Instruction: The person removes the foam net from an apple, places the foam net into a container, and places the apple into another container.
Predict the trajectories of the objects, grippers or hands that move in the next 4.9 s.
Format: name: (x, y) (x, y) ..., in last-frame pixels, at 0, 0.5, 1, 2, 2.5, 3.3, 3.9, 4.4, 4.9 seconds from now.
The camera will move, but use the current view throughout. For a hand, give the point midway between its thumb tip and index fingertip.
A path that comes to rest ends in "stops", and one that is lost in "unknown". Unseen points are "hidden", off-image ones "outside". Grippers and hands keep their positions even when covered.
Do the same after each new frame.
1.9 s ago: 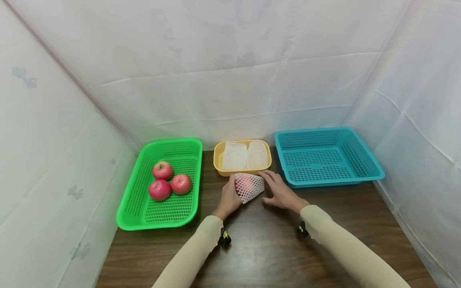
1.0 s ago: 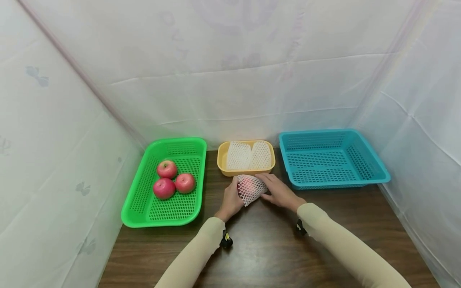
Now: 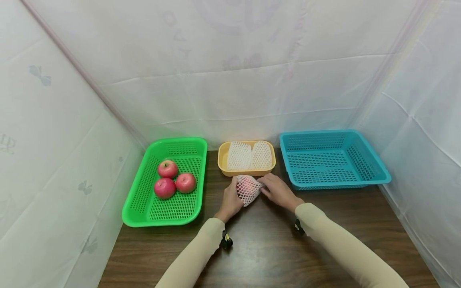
red apple: (246, 188) (242, 190) (237, 192) stops
white foam net: (249, 190) (245, 190) (245, 190) (251, 180) (251, 167) (251, 143) (256, 148) stops
right hand: (253, 186) (253, 185) (253, 182) (257, 172) (255, 160) (254, 149) (253, 154) (254, 158) (254, 158)

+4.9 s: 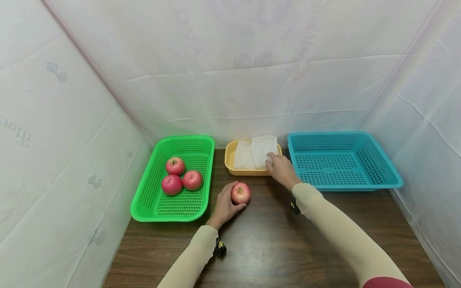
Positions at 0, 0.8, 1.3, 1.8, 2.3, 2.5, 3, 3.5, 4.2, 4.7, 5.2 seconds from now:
red apple: (241, 194) (241, 194) (241, 194) (241, 194) (242, 192) (242, 193) (241, 190) (238, 184) (228, 171) (215, 164) (202, 161)
right hand: (261, 157) (254, 158) (253, 160) (253, 162) (253, 162) (254, 162) (252, 166) (245, 177) (230, 180) (221, 181) (211, 182)

